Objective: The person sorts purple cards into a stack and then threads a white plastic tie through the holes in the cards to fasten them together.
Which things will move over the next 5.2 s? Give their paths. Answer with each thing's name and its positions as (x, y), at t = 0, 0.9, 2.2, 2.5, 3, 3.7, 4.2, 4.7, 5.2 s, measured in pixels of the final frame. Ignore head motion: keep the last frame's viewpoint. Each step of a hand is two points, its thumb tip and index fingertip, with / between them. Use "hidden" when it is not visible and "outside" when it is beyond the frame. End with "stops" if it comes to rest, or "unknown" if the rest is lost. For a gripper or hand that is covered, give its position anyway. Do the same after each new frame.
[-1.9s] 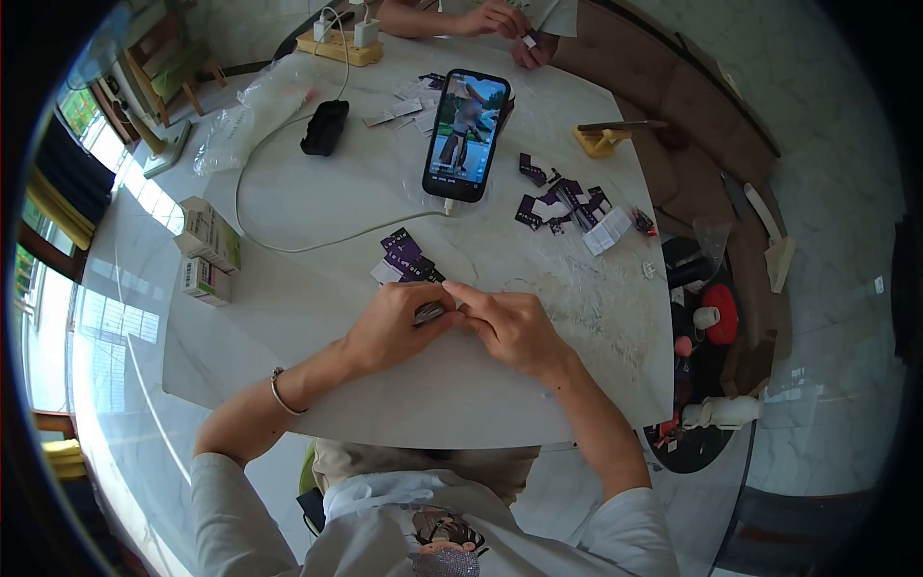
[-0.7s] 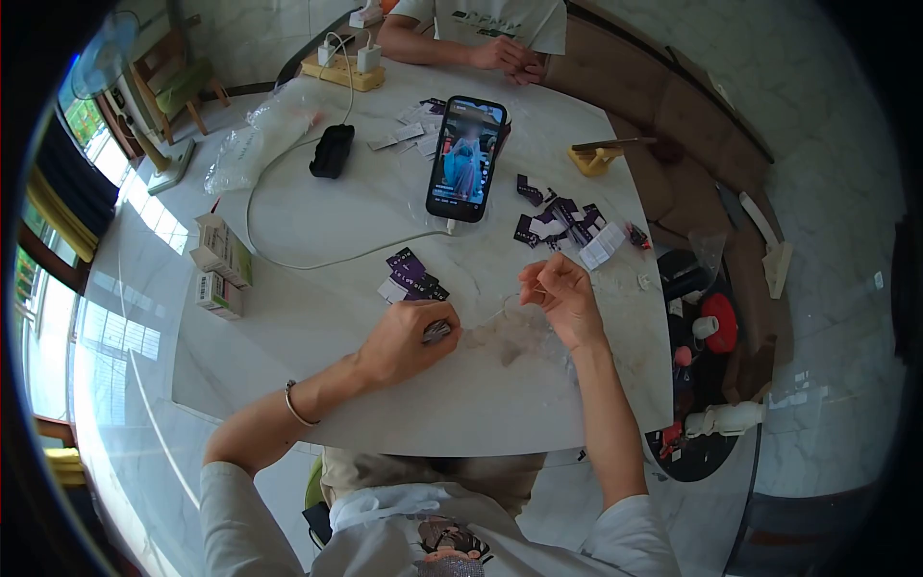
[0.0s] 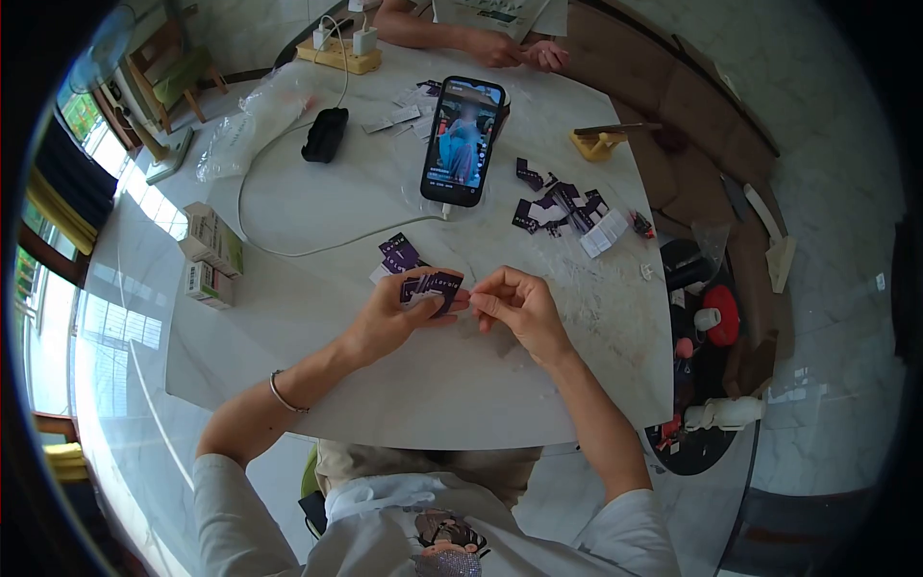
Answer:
stack of purple cards: (423, 290) (431, 314) (387, 264) (411, 291) (422, 309) (422, 307) (416, 301) (416, 304) (428, 296)
purple card: (447, 287) (452, 310) (414, 273) hidden hidden hidden hidden hidden hidden
thin white plastic tie: hidden hidden hidden (553, 243) (530, 259) (545, 247) (477, 296) (510, 281) (536, 310)
left hand: (441, 297)/(456, 279) (450, 318)/(452, 305) (397, 256)/(401, 247) (423, 284)/(433, 276) (449, 307)/(448, 300) (445, 304)/(447, 298) (453, 296)/(447, 308) (450, 295)/(450, 318) (441, 295)/(457, 293)
right hand: (472, 294)/(475, 298) (466, 305)/(465, 306) (555, 250)/(558, 249) (557, 242)/(560, 239) (533, 257)/(536, 255) (546, 249)/(549, 251) (491, 295)/(492, 294) (521, 264)/(523, 269) (545, 251)/(549, 260)

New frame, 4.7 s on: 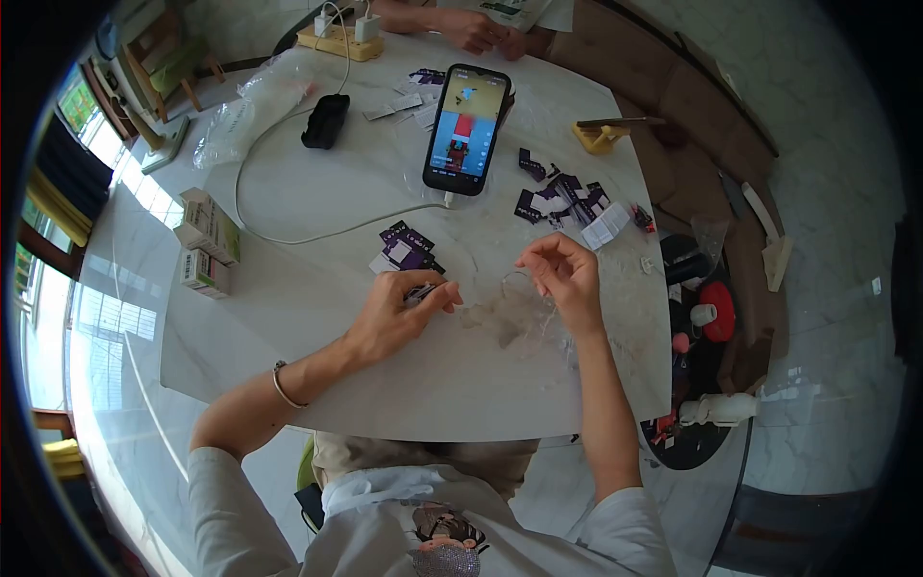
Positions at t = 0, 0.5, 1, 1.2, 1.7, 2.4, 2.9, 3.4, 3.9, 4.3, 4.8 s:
stack of purple cards: (418, 293) (431, 285) (425, 283) (423, 287) (428, 296) (415, 288) (391, 260) (397, 263) (420, 295) (424, 291) (426, 300)
purple card: hidden hidden (455, 282) (459, 282) (464, 288) (456, 279) (416, 245) hidden hidden hidden hidden
thin white plastic tie: (513, 271) (540, 300) (472, 295) (470, 295) (484, 282) hidden hidden hidden hidden hidden hidden
thin white plastic tie: hidden hidden hidden hidden hidden hidden hidden hidden (552, 247) (526, 249) (472, 290)
left hand: (454, 284)/(452, 307) (444, 284)/(460, 282) (448, 290)/(461, 279) (452, 291)/(455, 285) (454, 300)/(454, 297) (442, 287)/(437, 284) (404, 260)/(406, 227) (415, 258)/(414, 244) (439, 286)/(440, 279) (441, 287)/(446, 271) (445, 293)/(449, 285)
right hand: (525, 254)/(527, 259) (550, 242)/(554, 250) (479, 283)/(477, 284) (470, 290)/(478, 295) (470, 291)/(477, 291) (536, 242)/(524, 252) (546, 254)/(554, 243) (559, 251)/(560, 249) (559, 248)/(558, 245) (532, 253)/(532, 251) (487, 296)/(485, 291)

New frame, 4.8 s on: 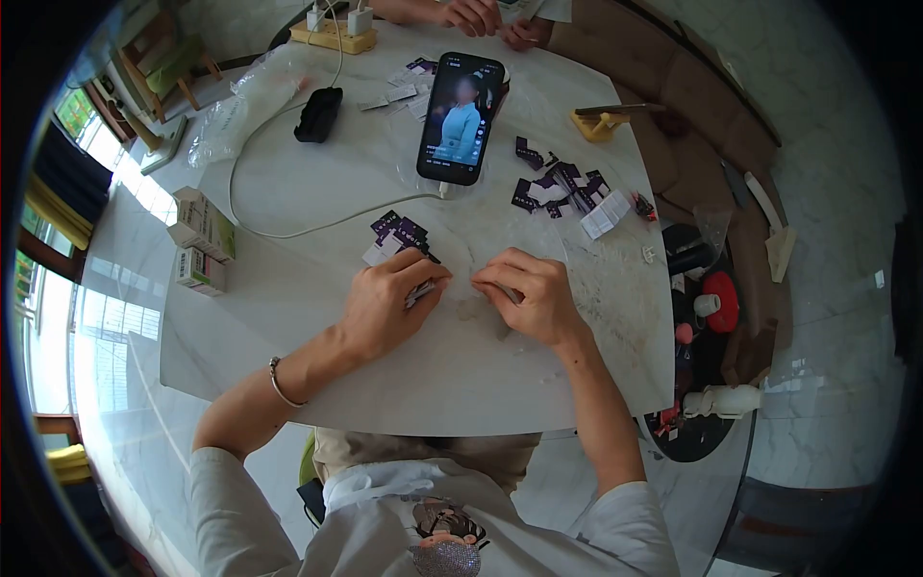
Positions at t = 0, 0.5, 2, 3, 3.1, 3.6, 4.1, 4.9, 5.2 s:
stack of purple cards: (420, 293) (425, 301) (419, 279) (420, 282) (419, 283) (425, 296) (434, 303) (382, 251) (381, 244)
purple card: hidden hidden hidden (452, 275) (453, 276) (458, 283) (465, 298) (410, 232) hidden
thin white plastic tie: (467, 281) (463, 291) (555, 263) (467, 287) (466, 286) (472, 279) hidden hidden hidden
left hand: (439, 285)/(444, 276) (446, 300)/(445, 291) (438, 277)/(454, 274) (444, 283)/(444, 280) (445, 285)/(444, 281) (447, 296)/(446, 285) (448, 306)/(452, 293) (394, 249)/(395, 222) (396, 238)/(397, 215)
right hand: (482, 288)/(480, 283) (477, 291)/(474, 287) (555, 224)/(562, 238) (467, 287)/(475, 291) (467, 287)/(475, 292) (466, 281)/(464, 278) (484, 271)/(485, 275) (559, 242)/(565, 237) (569, 233)/(570, 233)

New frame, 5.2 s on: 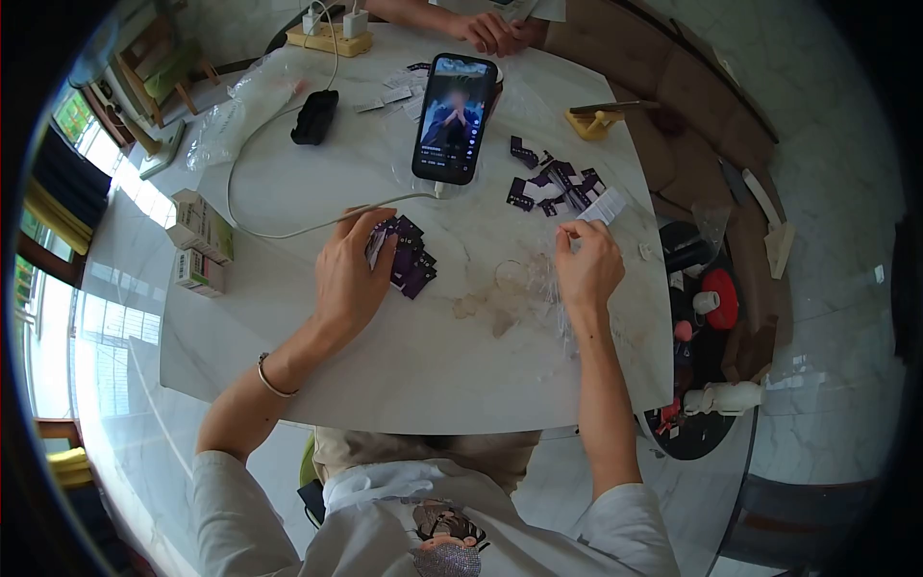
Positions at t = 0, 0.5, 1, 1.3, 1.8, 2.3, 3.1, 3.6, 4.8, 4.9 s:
stack of purple cards: (376, 244) (412, 283) (405, 277) (404, 269) (417, 276) (420, 287) (391, 260) (375, 242) (431, 298) (431, 298)
purple card: hidden hidden hidden hidden (446, 270) (454, 275) (429, 247) (403, 230) hidden hidden
thin white plastic tie: hidden (466, 267) (506, 254) (537, 250) (459, 285) (479, 272) hidden hidden hidden hidden
left hand: (392, 237)/(392, 215) (444, 276)/(442, 276) (439, 268)/(438, 287) (427, 261)/(440, 261) (438, 280)/(451, 266) (443, 293)/(445, 283) (419, 261)/(413, 255) (393, 240)/(383, 227) (446, 298)/(449, 283) (446, 299)/(449, 284)
right hand: (564, 231)/(565, 230) (479, 273)/(480, 269) (515, 244)/(518, 250) (548, 231)/(557, 244) (465, 276)/(468, 282) (461, 279)/(469, 281) (546, 218)/(540, 229) (526, 253)/(530, 250) (474, 281)/(480, 274) (472, 282)/(479, 276)

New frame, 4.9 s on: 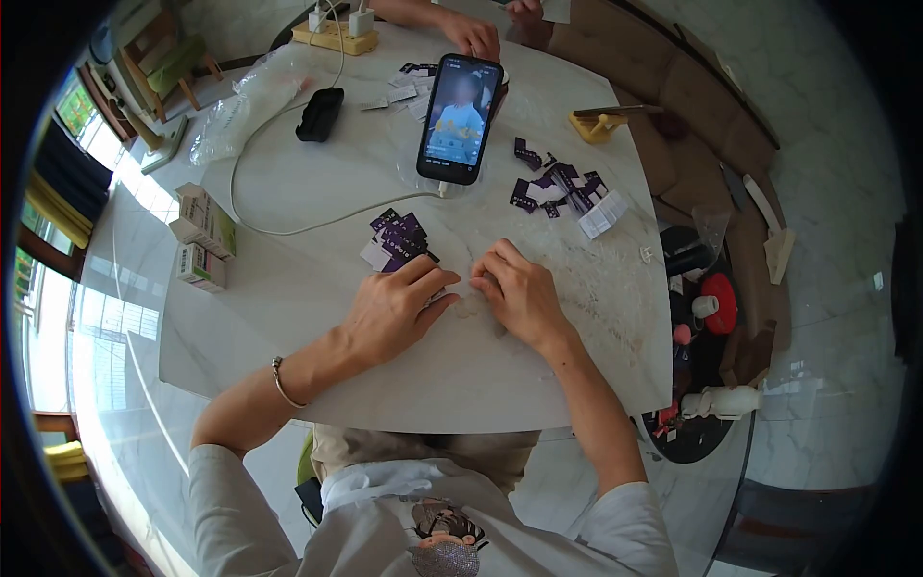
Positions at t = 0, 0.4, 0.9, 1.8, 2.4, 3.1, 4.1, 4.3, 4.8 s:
stack of purple cards: (434, 297) (438, 299) (428, 297) (430, 281) (423, 285) (424, 290) (395, 262) (383, 250) (382, 248)
purple card: hidden hidden hidden hidden (456, 277) (457, 276) (433, 244) (412, 232) (411, 234)
thin white plastic tie: (467, 281) (458, 288) (502, 261) (535, 267) (467, 284) (481, 271) hidden hidden hidden
left hand: (449, 297)/(452, 283) (452, 303)/(447, 292) (445, 293)/(442, 287) (443, 285)/(462, 274) (449, 288)/(449, 283) (445, 291)/(446, 281) (421, 256)/(419, 244) (406, 243)/(405, 222) (397, 242)/(402, 224)
right hand: (475, 282)/(482, 276) (464, 292)/(471, 288) (506, 256)/(513, 255) (528, 241)/(529, 246) (466, 282)/(474, 288) (468, 281)/(473, 286) (552, 219)/(546, 227) (537, 228)/(536, 232) (518, 283)/(524, 279)

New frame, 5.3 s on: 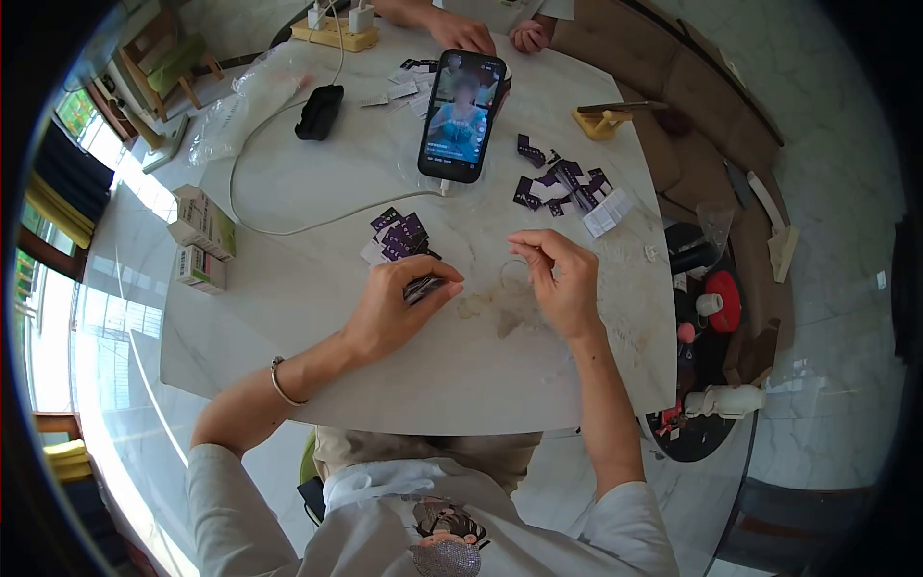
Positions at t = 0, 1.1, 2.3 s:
thin white plastic tie: (509, 245) (528, 245) (482, 271)
right hand: (518, 244)/(517, 237) (541, 229)/(548, 241) (467, 281)/(473, 284)

